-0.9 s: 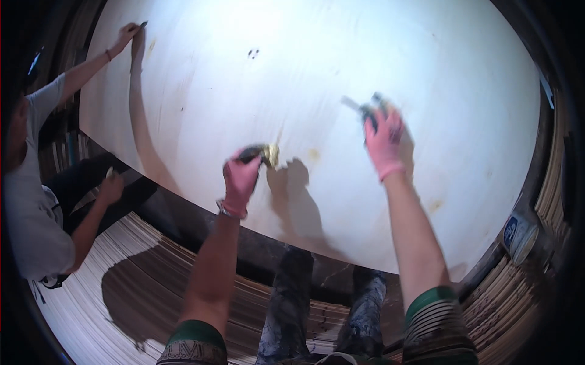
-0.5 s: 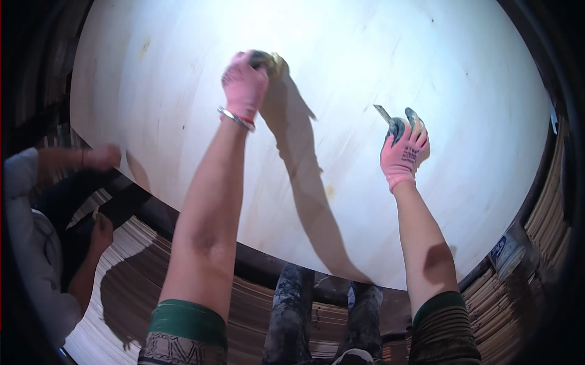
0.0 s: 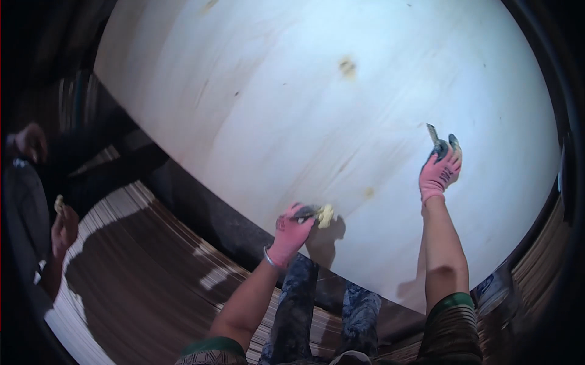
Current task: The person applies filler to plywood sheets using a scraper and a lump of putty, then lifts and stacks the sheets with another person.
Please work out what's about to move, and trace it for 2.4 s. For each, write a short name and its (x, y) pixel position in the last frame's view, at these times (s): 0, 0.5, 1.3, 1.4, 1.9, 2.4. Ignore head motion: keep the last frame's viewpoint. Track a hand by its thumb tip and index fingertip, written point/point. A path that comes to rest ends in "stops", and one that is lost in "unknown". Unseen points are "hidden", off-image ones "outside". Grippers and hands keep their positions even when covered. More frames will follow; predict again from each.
scraper with lump of yellow putty: (317, 214) (262, 250) (251, 111) (275, 137) (268, 282) (244, 333)
narrow metal utility knife: (435, 139) (313, 93) (360, 101) (359, 105) (362, 140) (194, 305)
left hand: (312, 218)/(312, 210) (261, 255)/(257, 249) (249, 117)/(244, 109) (268, 143)/(264, 136) (265, 286)/(268, 277) (237, 338)/(244, 324)
right hand: (435, 152)/(447, 142) (328, 97)/(328, 97) (366, 120)/(373, 102) (366, 123)/(372, 103) (360, 154)/(362, 148) (226, 327)/(204, 316)

